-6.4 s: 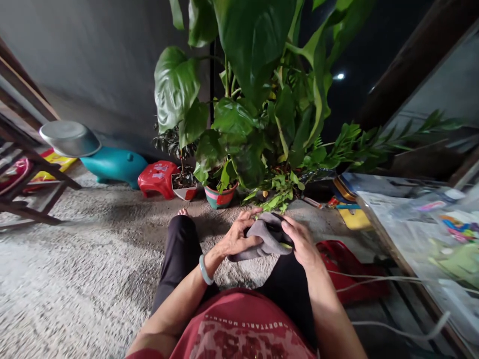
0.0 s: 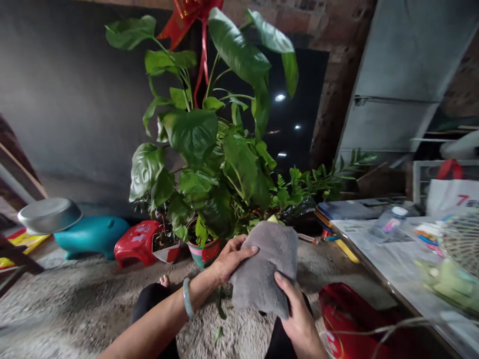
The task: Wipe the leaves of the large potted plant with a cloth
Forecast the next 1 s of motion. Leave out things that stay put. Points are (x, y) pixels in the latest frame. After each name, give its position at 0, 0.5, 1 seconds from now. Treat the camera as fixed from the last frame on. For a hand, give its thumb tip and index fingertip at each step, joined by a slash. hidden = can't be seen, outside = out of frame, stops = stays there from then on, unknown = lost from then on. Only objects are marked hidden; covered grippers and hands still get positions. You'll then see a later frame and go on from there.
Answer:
grey and yellow-green cloth: (266, 266) (266, 229) (266, 201)
left hand: (258, 247)/(257, 244) (270, 206)/(267, 198) unknown

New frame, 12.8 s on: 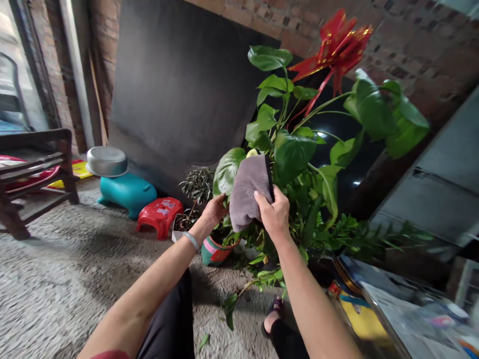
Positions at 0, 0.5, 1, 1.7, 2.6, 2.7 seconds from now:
grey and yellow-green cloth: (250, 189) (230, 206) (221, 223) (229, 265) (258, 239) (246, 251)
left hand: (228, 195)/(228, 195) (228, 201)/(224, 203) (201, 188)/(215, 192) (203, 216)/(207, 219) (237, 234)/(233, 239) (237, 234)/(232, 237)
right hand: (253, 194)/(254, 191) (236, 220)/(232, 204) (234, 218)/(228, 204) (237, 270)/(231, 252) (259, 244)/(263, 238) (248, 253)/(250, 245)

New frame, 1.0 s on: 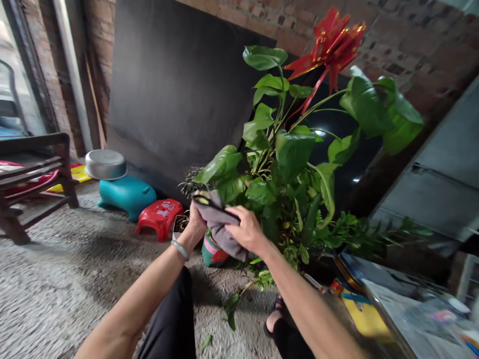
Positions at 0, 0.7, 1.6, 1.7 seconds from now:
grey and yellow-green cloth: (220, 223) (228, 265) (258, 239) (246, 251)
left hand: (200, 189)/(214, 192) (202, 217)/(207, 220) (237, 234)/(233, 239) (237, 234)/(232, 238)
right hand: (233, 218)/(227, 204) (237, 270)/(231, 252) (258, 244)/(262, 237) (248, 253)/(250, 245)

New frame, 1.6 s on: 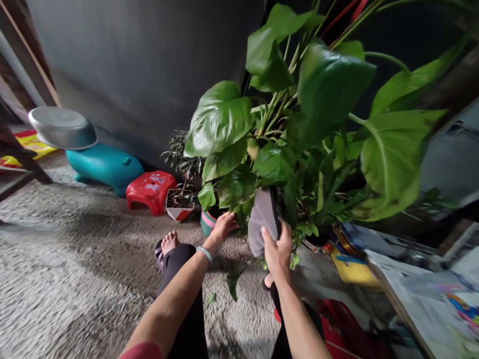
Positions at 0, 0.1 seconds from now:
grey and yellow-green cloth: (263, 221) (247, 234)
right hand: (263, 228)/(267, 218) (250, 237)/(251, 226)

